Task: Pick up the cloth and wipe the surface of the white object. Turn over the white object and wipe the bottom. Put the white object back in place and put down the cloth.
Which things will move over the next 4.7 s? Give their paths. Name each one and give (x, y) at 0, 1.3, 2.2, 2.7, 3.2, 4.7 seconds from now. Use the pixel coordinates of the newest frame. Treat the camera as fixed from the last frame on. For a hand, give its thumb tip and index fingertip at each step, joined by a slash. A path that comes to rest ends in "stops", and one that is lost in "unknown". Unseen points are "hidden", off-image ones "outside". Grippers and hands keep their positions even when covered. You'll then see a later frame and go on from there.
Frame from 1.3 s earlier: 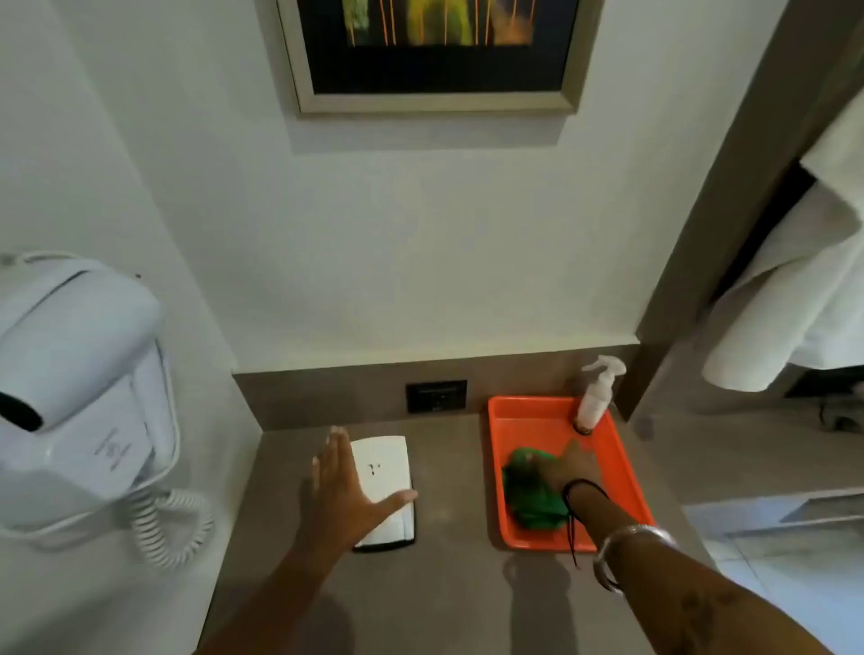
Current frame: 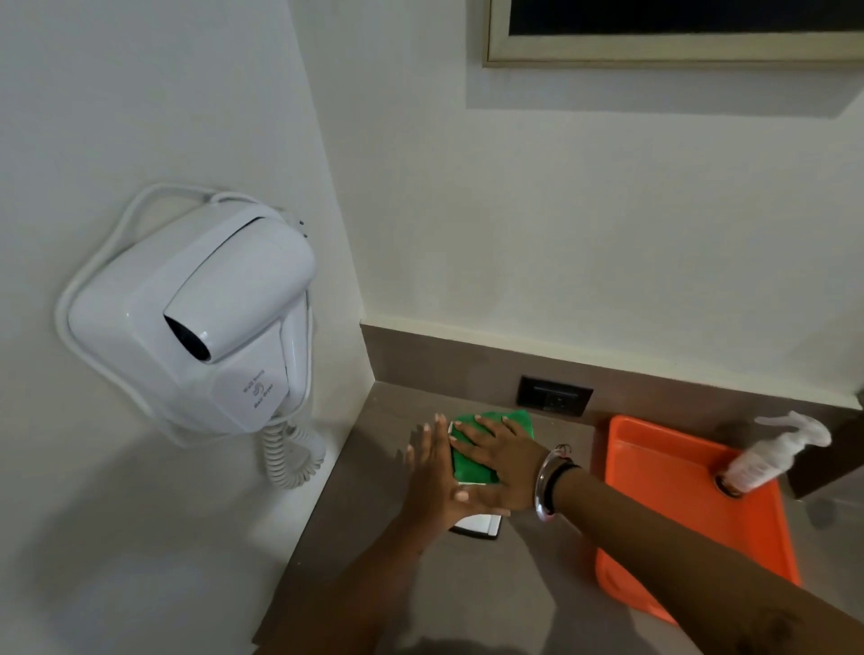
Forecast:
green cloth: (486, 448) (530, 488) (597, 541) (530, 532) (496, 479) (648, 531)
white box with black base: (477, 492) (481, 478) (489, 478) (480, 460) (476, 443) (474, 457)
left hand: (501, 493)/(441, 416) (484, 450)/(476, 424) (514, 472)/(467, 408) (510, 406)/(434, 410) (514, 411)/(451, 413) (450, 480)/(495, 399)
right hand: (462, 495)/(452, 439) (523, 435)/(508, 449) (656, 506)/(583, 499) (576, 500)/(533, 499) (532, 445)/(500, 447) (664, 503)/(697, 516)

